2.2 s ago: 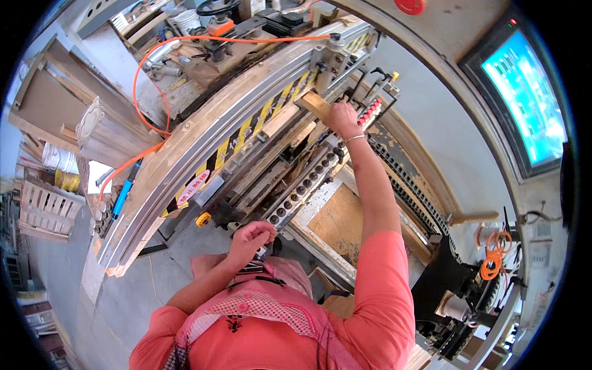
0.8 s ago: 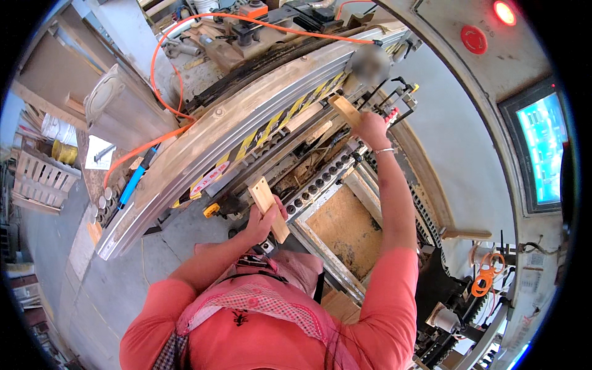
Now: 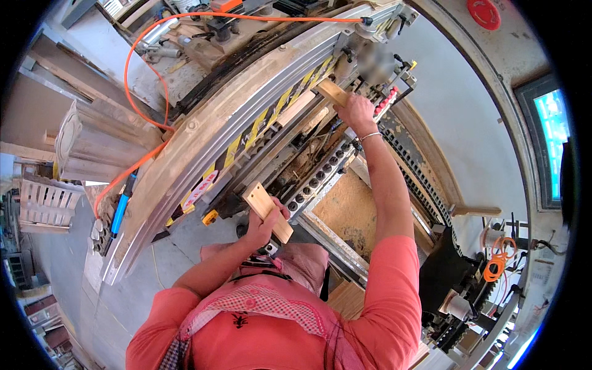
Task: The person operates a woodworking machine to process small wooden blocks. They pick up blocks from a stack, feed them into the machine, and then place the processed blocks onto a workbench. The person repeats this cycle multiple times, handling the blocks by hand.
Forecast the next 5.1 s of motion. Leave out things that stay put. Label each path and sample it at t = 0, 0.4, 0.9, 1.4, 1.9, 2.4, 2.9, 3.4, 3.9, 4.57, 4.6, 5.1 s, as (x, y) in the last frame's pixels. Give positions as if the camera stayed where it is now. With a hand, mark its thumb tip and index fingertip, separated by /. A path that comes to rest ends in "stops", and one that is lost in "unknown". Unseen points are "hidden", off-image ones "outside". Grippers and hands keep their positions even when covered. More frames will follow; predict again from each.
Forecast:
left hand: (277, 209)/(280, 209) (281, 210)/(284, 206) (279, 212)/(283, 209) (281, 210)/(293, 208) (282, 210)/(289, 215) stops

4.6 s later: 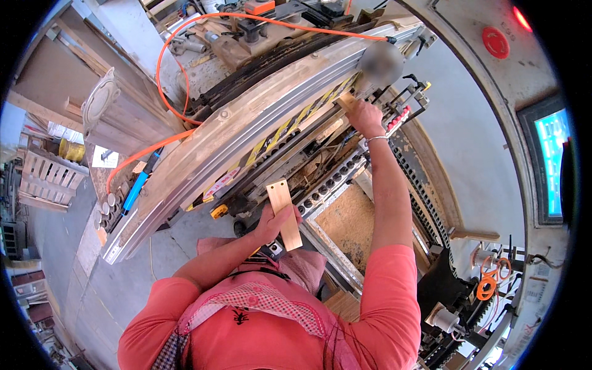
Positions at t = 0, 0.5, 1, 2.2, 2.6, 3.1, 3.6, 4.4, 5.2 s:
small wooden block: (284, 215) (285, 215) (284, 215) (283, 225) (184, 263) (115, 265) (112, 241) hidden hidden
small wooden block: (349, 103) (344, 106) (343, 106) (345, 105) (347, 113) (354, 121) stops
left hand: (289, 206)/(296, 214) (290, 207)/(297, 216) (290, 209)/(297, 216) (288, 222)/(295, 221) (182, 262)/(186, 253) (116, 267)/(115, 263) (112, 244)/(112, 242) (115, 230)/(120, 226) (171, 264)/(173, 262)
right hand: (348, 114)/(359, 109) (345, 119)/(357, 114) (345, 117)/(352, 114) (342, 117)/(354, 110) (345, 120)/(360, 107) (293, 242)/(302, 231) (243, 268)/(246, 262) (255, 320)/(263, 316) (359, 356)/(365, 357)

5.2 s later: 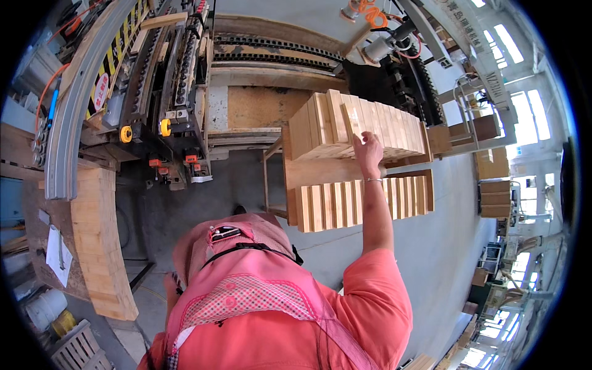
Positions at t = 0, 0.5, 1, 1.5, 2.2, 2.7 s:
small wooden block: (165, 20) (165, 20) (165, 20) (165, 20) (165, 20) (166, 79)
small wooden block: (352, 123) (353, 121) (312, 72) (190, 19) (164, 25) (177, 61)
left hand: (171, 272)/(172, 270) (156, 215)/(153, 209) (162, 144)/(165, 137) (170, 120)/(172, 114) (170, 101)/(170, 96) (184, 70)/(177, 65)
right hand: (355, 136)/(362, 135) (351, 130)/(363, 132) (316, 86)/(323, 80) (203, 24)/(205, 19) (173, 26)/(175, 21) (192, 61)/(186, 58)

